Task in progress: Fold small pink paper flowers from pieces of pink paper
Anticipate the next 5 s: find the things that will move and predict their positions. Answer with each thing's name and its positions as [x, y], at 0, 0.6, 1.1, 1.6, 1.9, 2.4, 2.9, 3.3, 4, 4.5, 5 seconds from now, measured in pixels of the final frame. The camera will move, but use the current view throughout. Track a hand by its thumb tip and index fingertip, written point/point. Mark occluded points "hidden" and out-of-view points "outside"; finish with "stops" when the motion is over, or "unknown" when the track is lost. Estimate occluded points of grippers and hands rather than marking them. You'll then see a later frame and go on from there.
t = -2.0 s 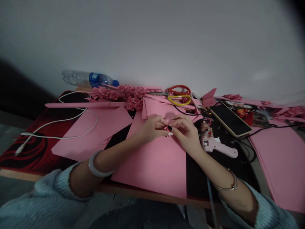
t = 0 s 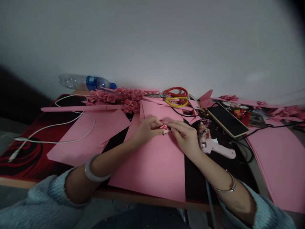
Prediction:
pale pink hot glue gun: [209, 144] [209, 144] [209, 144] [209, 144] [209, 144] [209, 144] [209, 144] [209, 144] [209, 144] [206, 143] [208, 132]
left hand: [169, 132]/[160, 128] [167, 135]/[161, 131] [169, 134]/[159, 127] [168, 129]/[161, 125] [169, 131]/[162, 125] [169, 137]/[163, 132] [170, 137]/[164, 135] [168, 133]/[161, 131] [166, 127]/[160, 124] stops
right hand: [172, 127]/[164, 125] [168, 129]/[163, 130] [169, 129]/[164, 131] [171, 128]/[165, 128] [171, 126]/[168, 125] [169, 128]/[170, 132] [170, 127]/[171, 133] [171, 129]/[162, 126] [171, 124]/[163, 120] [224, 157]/[214, 141] [224, 136]/[213, 126]

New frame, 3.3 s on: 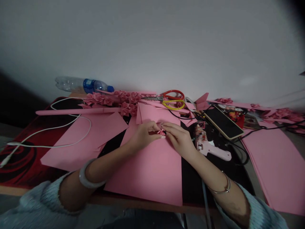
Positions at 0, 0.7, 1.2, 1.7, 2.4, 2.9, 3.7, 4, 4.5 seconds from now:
small pink paper flower: [161, 132] [160, 126] [159, 126] [159, 126] [159, 126] [159, 126] [164, 112] [161, 114] [160, 115]
pale pink hot glue gun: [205, 146] [205, 146] [202, 145] [204, 134] stops
left hand: [164, 136]/[158, 133] [163, 130]/[157, 127] [163, 130]/[156, 126] [162, 130]/[155, 126] [163, 130]/[156, 126] [163, 129]/[156, 125] [167, 115]/[163, 112] [165, 116]/[160, 113] [162, 117]/[159, 115]
right hand: [167, 132]/[159, 129] [167, 127]/[160, 123] [220, 159]/[210, 143] [220, 139]/[209, 128] [224, 127]/[229, 117] [220, 125]/[231, 114] [176, 101]/[173, 102] [168, 111]/[165, 113] [166, 113]/[162, 114]

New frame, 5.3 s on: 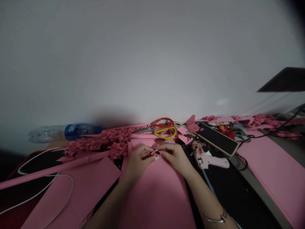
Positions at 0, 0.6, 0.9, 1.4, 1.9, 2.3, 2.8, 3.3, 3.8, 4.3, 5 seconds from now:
left hand: [158, 157]/[154, 153] [158, 157]/[154, 154] [158, 156]/[154, 153] [158, 155]/[154, 150] [158, 158]/[155, 158] [158, 159]/[155, 158] [158, 161]/[156, 159] [157, 155]/[152, 153] [155, 158]/[152, 155] [157, 156]/[151, 152] [156, 158]/[155, 152]
right hand: [159, 151]/[154, 151] [159, 152]/[155, 154] [159, 151]/[156, 155] [160, 149]/[157, 148] [158, 151]/[161, 156] [158, 150]/[161, 156] [158, 150]/[162, 155] [159, 150]/[152, 150] [157, 152]/[150, 151] [158, 152]/[151, 154] [156, 153]/[155, 153]

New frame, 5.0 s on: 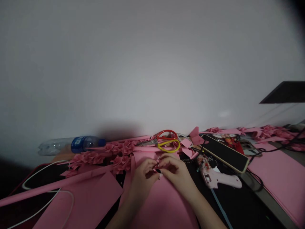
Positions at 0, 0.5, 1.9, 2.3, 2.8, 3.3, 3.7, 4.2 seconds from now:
left hand: [159, 173]/[158, 167] [162, 176]/[157, 174] [160, 178]/[157, 176] [159, 178]/[156, 175] [160, 177]/[155, 172] stops
right hand: [159, 168]/[158, 168] [162, 166]/[164, 170] [161, 169]/[157, 173] [161, 169]/[158, 175] [163, 170]/[159, 171] [163, 168]/[160, 171] [161, 168]/[156, 171] [161, 171]/[158, 173]

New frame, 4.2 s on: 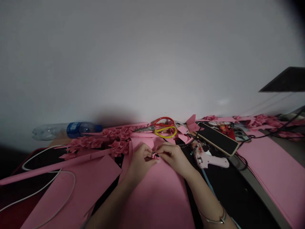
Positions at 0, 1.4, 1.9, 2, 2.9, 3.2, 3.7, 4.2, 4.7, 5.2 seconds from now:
pale pink hot glue gun: [205, 158] [205, 158] [205, 158] [205, 158] [205, 158] [202, 156] [213, 153] [199, 148] [184, 156] [183, 156]
left hand: [157, 160]/[150, 155] [160, 158]/[156, 155] [161, 160]/[155, 157] [161, 161]/[155, 158] [159, 156]/[156, 150] [160, 155]/[156, 150] [155, 147]/[155, 148] [159, 155]/[158, 151] [160, 159]/[160, 152] [159, 159]/[160, 153]
right hand: [157, 154]/[154, 156] [160, 149]/[162, 153] [159, 150]/[163, 153] [158, 151]/[163, 155] [205, 155]/[195, 146] [212, 164]/[201, 149] [218, 165]/[218, 167] [194, 159]/[196, 158] [178, 164]/[183, 164] [179, 163]/[182, 166]

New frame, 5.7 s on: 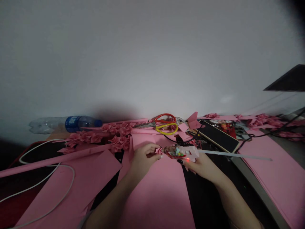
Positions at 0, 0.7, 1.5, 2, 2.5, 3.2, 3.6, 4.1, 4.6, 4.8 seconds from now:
pale pink hot glue gun: [184, 153] [184, 153] [184, 153] [184, 153] [186, 153] [202, 168] [201, 160] [204, 163] stops
left hand: [161, 155]/[161, 149] [161, 155]/[161, 149] [161, 156]/[161, 149] [160, 156]/[160, 149] [159, 153]/[159, 149] [159, 152]/[157, 147] [160, 152]/[158, 149] [161, 152]/[159, 149] [165, 157]/[163, 154] [164, 158]/[164, 157]
right hand: [179, 159]/[177, 157] [179, 159]/[177, 159] [180, 159]/[177, 158] [181, 160]/[178, 160] [181, 157]/[178, 157] [214, 177]/[202, 169] [213, 166]/[203, 159] [206, 148]/[203, 146] [168, 157]/[168, 157] [167, 158]/[168, 157]

